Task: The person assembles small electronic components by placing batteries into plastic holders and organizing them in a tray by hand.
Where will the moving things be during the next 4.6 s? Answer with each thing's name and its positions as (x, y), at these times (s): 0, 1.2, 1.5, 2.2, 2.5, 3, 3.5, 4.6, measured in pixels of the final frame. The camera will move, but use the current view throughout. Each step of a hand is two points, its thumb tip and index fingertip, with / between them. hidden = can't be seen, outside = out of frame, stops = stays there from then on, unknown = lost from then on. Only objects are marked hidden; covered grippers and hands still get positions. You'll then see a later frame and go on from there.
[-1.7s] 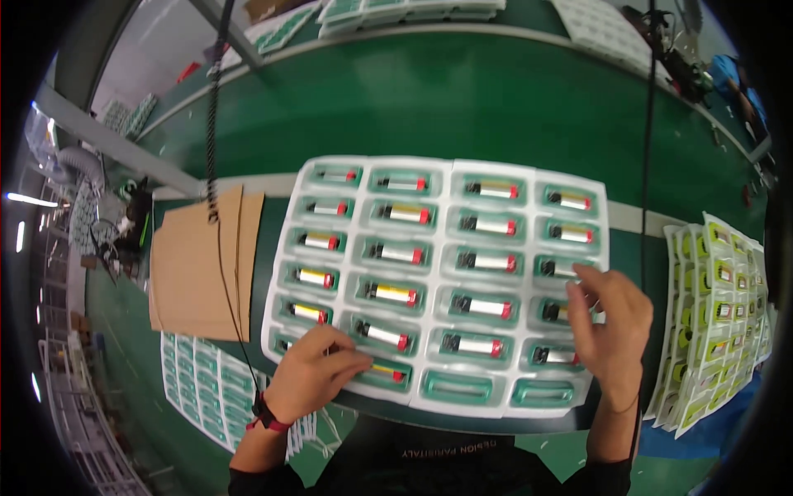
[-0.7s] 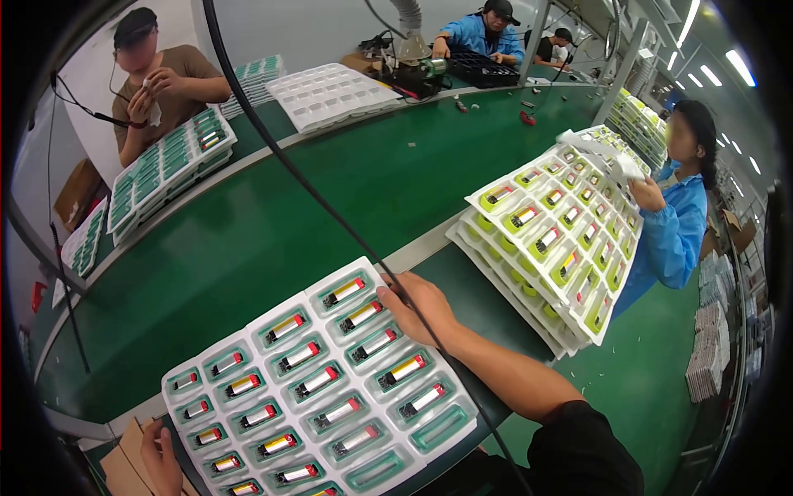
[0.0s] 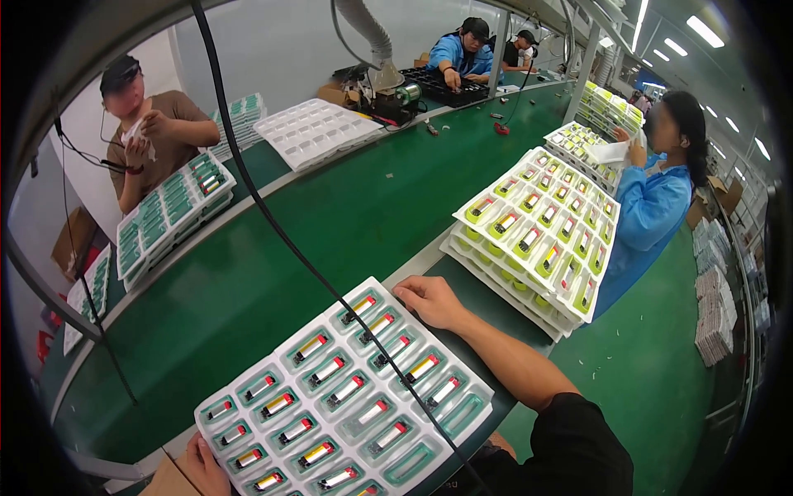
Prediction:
left hand: (198, 440)/(204, 437) (212, 446)/(204, 437) stops

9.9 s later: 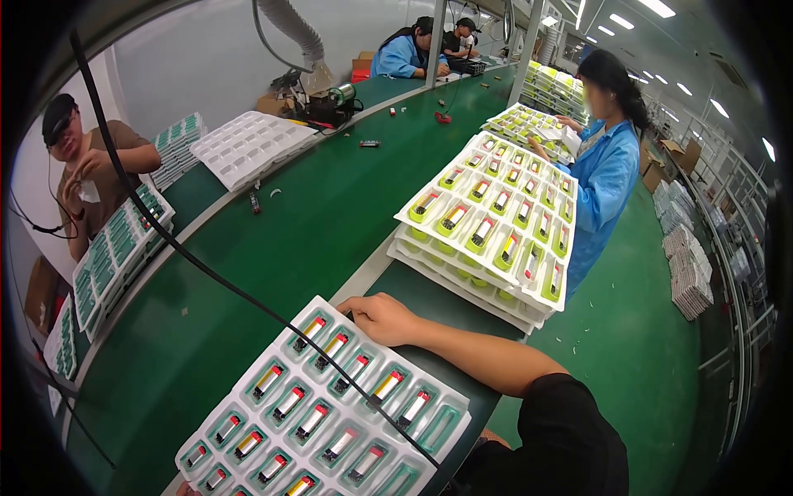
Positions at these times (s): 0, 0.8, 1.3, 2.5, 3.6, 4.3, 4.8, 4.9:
battery module with red cap: (255, 202) (255, 202) (255, 202) (291, 311) outside outside (296, 452) (298, 443)
left hand: (194, 492)/(188, 485) (194, 493)/(187, 484) (196, 495)/(188, 484) outside/(171, 487) outside/(212, 489) outside outside/(385, 483) (408, 495)/(393, 479)
right hand: (357, 316)/(336, 311) (358, 317)/(338, 314) (348, 302)/(334, 292) (323, 299)/(318, 276) outside (318, 464)/(286, 446) (340, 394)/(321, 390) (340, 385)/(315, 382)

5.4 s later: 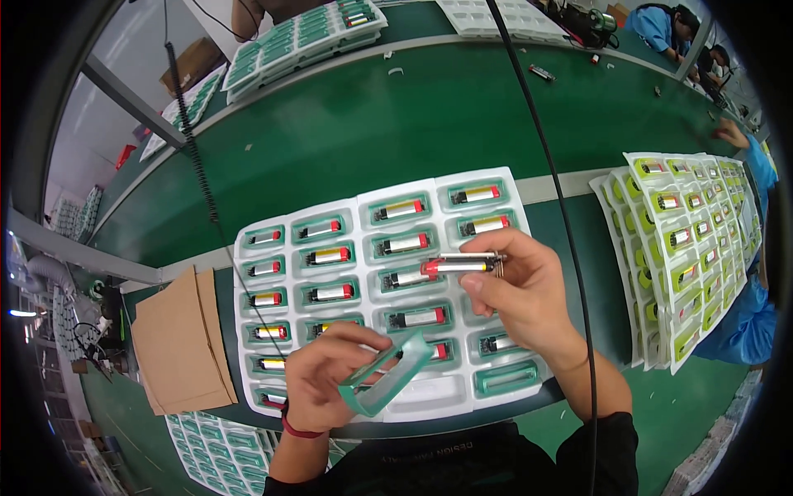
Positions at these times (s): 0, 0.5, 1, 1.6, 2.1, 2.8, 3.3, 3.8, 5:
battery module with red cap: (462, 264) (459, 272) (450, 330) (427, 328) (428, 294) (412, 336) (405, 328) (400, 319) hidden
green plastic holder: (387, 373) (384, 361) (347, 339) (369, 347) (313, 324) (383, 330) (401, 325) (399, 320) (377, 322)
left hand: (384, 399)/(374, 355) (355, 352)/(372, 297) (377, 347)/(412, 333) (401, 337)/(397, 321) (248, 271)/(301, 276) (374, 355)/(365, 314) (393, 348)/(389, 316) (399, 344)/(358, 319) (365, 337)/(365, 297)
right hand: (462, 282)/(459, 249) (469, 275)/(451, 257) (440, 301)/(420, 340) (422, 341)/(405, 339) (431, 322)/(406, 294) (446, 341)/(434, 310) (432, 336)/(435, 310) (415, 324)/(441, 278) (408, 345)/(410, 317)

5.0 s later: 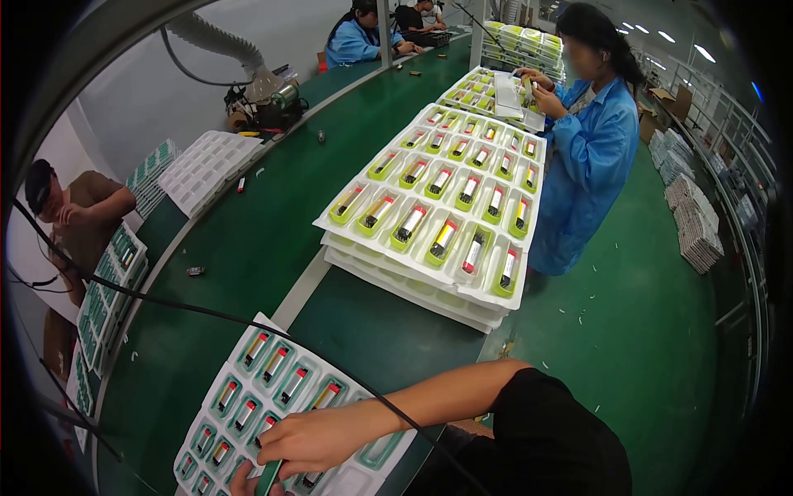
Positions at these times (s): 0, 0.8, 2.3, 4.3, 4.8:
battery module with red cap: hidden hidden (321, 490) (354, 490) (354, 490)
green plastic holder: (269, 476) (265, 471) (316, 490) (353, 491) (353, 491)
battery module with red cap: (195, 270) (195, 270) (195, 270) (175, 335) (294, 410)
left hand: (274, 489)/(250, 467) (263, 484)/(258, 474) outside/(303, 492) unknown
right hand: (291, 478)/(276, 461) (285, 473)/(271, 460) (290, 411)/(266, 406) (174, 339)/(176, 326) (289, 406)/(254, 412)

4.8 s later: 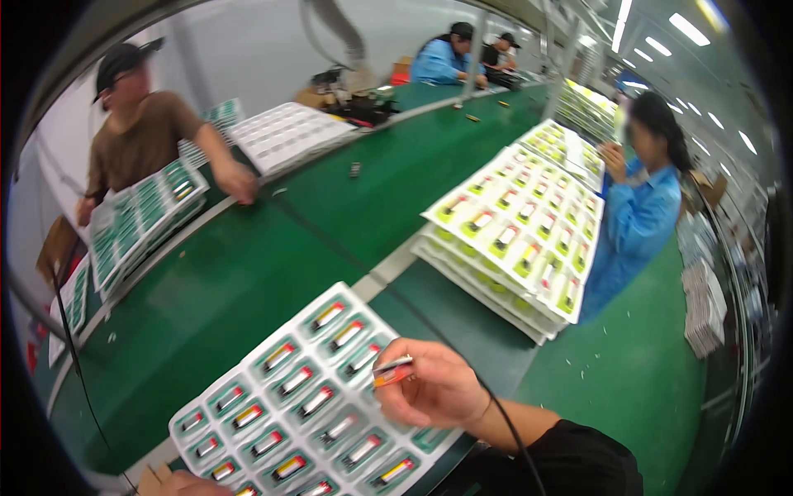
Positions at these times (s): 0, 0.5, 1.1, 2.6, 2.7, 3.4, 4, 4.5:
battery module with red cap: (394, 371) (530, 246) (522, 276) (249, 413) (252, 414) (266, 434) (265, 435) (251, 428)
green plastic holder: (432, 436) (432, 436) (451, 425) (229, 449) (236, 452) hidden hidden (260, 452)
left hand: outside/(223, 482) (370, 444)/(370, 430) (449, 439)/(440, 430) (223, 438)/(215, 426) (229, 436)/(219, 424) (273, 459)/(265, 452) (252, 462)/(250, 457) (235, 450)/(224, 444)
right hand: (417, 359)/(371, 362) (541, 263)/(514, 241) (528, 279)/(509, 266) (289, 386)/(273, 379) (289, 387)/(274, 382) (279, 419)/(279, 415) (258, 426)/(264, 427) (257, 436)/(256, 427)

